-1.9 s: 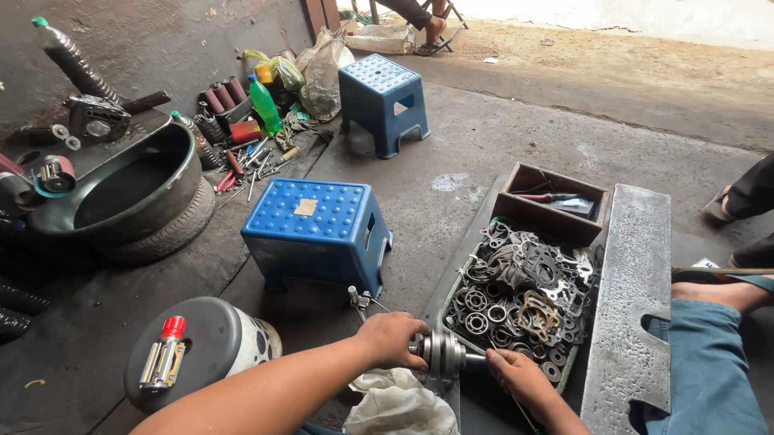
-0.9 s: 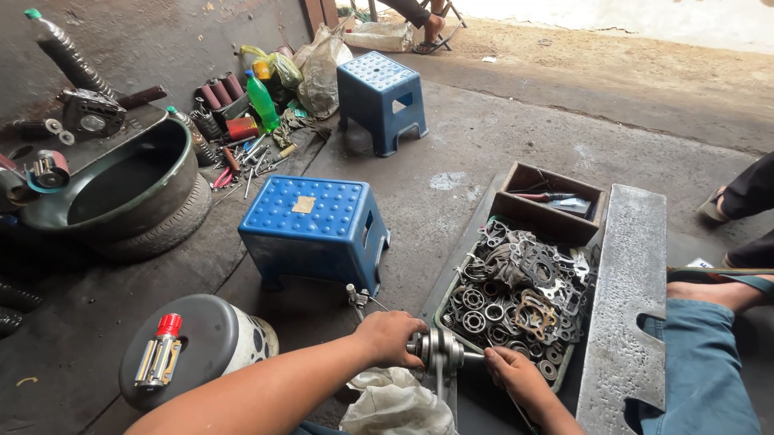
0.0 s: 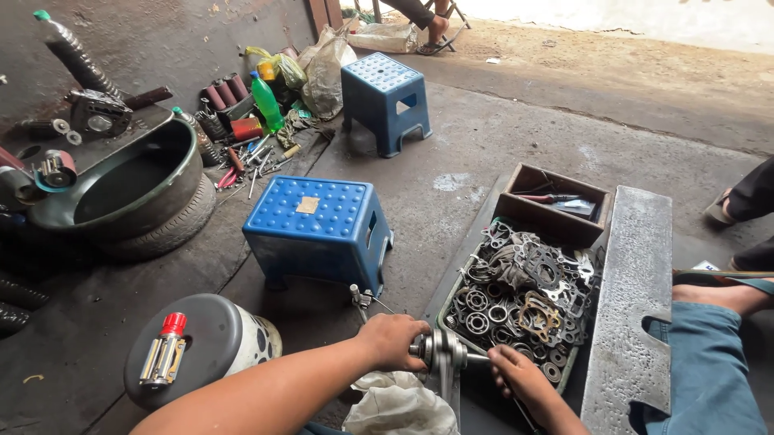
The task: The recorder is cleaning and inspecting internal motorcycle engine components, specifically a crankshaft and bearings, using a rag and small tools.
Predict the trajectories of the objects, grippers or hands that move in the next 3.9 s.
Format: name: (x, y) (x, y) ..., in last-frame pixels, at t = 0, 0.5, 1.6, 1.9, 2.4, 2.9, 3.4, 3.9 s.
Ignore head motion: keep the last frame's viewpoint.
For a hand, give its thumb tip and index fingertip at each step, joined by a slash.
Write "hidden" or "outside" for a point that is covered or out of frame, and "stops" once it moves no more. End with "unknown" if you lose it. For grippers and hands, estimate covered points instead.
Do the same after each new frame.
right hand: (490, 351)/(490, 365) (492, 326)/(489, 336) (428, 413)/(447, 381) (419, 412)/(437, 375) (448, 354)/(449, 354) (444, 363)/(440, 361) (415, 423)/(412, 377) (416, 424)/(415, 374)

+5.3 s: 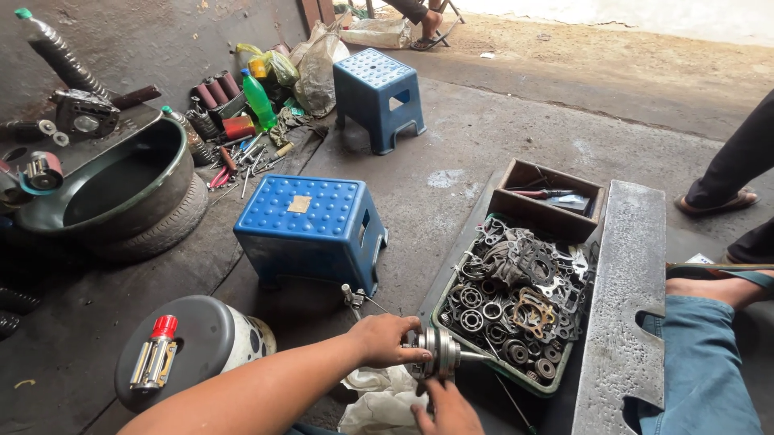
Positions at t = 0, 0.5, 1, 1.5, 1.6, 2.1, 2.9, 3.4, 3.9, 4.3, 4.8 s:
left hand: (429, 359)/(416, 331) (425, 370)/(417, 333) (416, 371)/(418, 332) (416, 375)/(419, 338) (415, 372)/(420, 334) (417, 373)/(419, 336) (389, 361)/(386, 362) (400, 365)/(397, 350) (409, 372)/(405, 349) stops
right hand: (417, 409)/(422, 375) (439, 352)/(434, 348) (440, 352)/(433, 345) (439, 363)/(437, 356) (462, 354)/(460, 341) (482, 350)/(481, 367) (484, 354)/(484, 370) (483, 351)/(495, 379) (485, 349)/(494, 380) (479, 356)/(483, 375) (483, 347)/(492, 381)

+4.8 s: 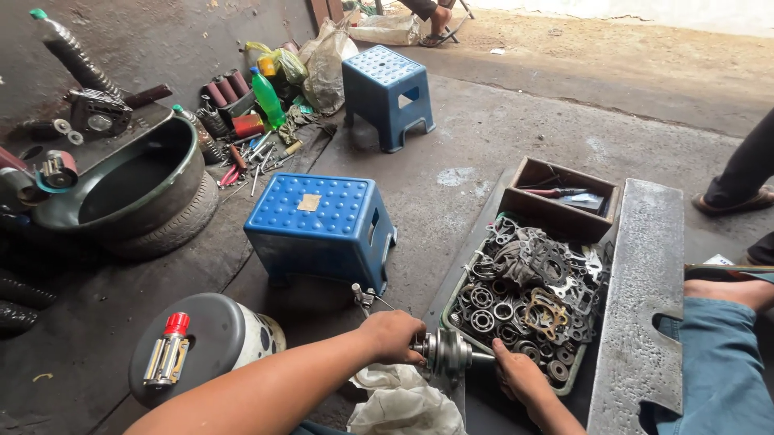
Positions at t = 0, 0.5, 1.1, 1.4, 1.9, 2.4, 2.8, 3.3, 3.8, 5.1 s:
left hand: (420, 365)/(419, 340) (420, 364)/(419, 338) (419, 364)/(417, 339) (418, 365)/(417, 339) (415, 366)/(415, 341) (414, 368)/(415, 340) (412, 372)/(412, 344) (424, 349)/(416, 353) (423, 356)/(420, 337) (420, 358)/(419, 337)
right hand: (496, 342)/(505, 376) (489, 346)/(489, 372) (490, 349)/(490, 368) (490, 346)/(490, 368) (451, 375)/(454, 364) (429, 410)/(425, 397) (451, 347)/(446, 348) (456, 363)/(461, 371) (430, 400)/(444, 372) (443, 361)/(435, 357)

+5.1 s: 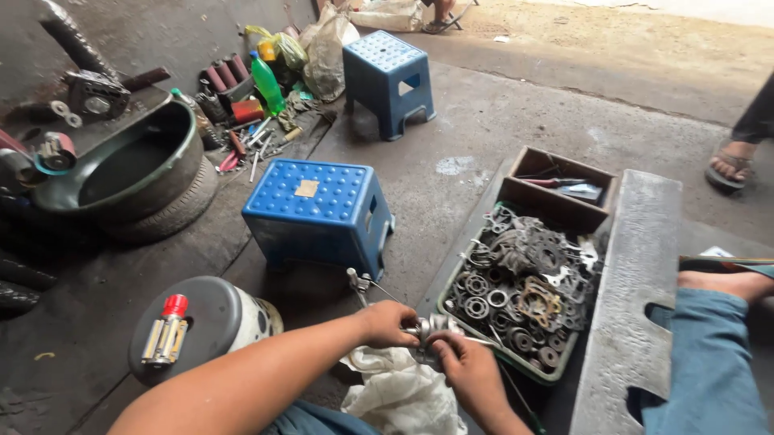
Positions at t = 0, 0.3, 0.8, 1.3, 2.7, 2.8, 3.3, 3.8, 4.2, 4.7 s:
right hand: (436, 347)/(429, 343) (446, 342)/(437, 344) (447, 334)/(444, 328) (449, 327)/(443, 317) (447, 338)/(443, 328) (449, 340)/(442, 324) (448, 336)/(444, 322) (451, 337)/(444, 322) (445, 341)/(438, 330) (443, 338)/(437, 323)

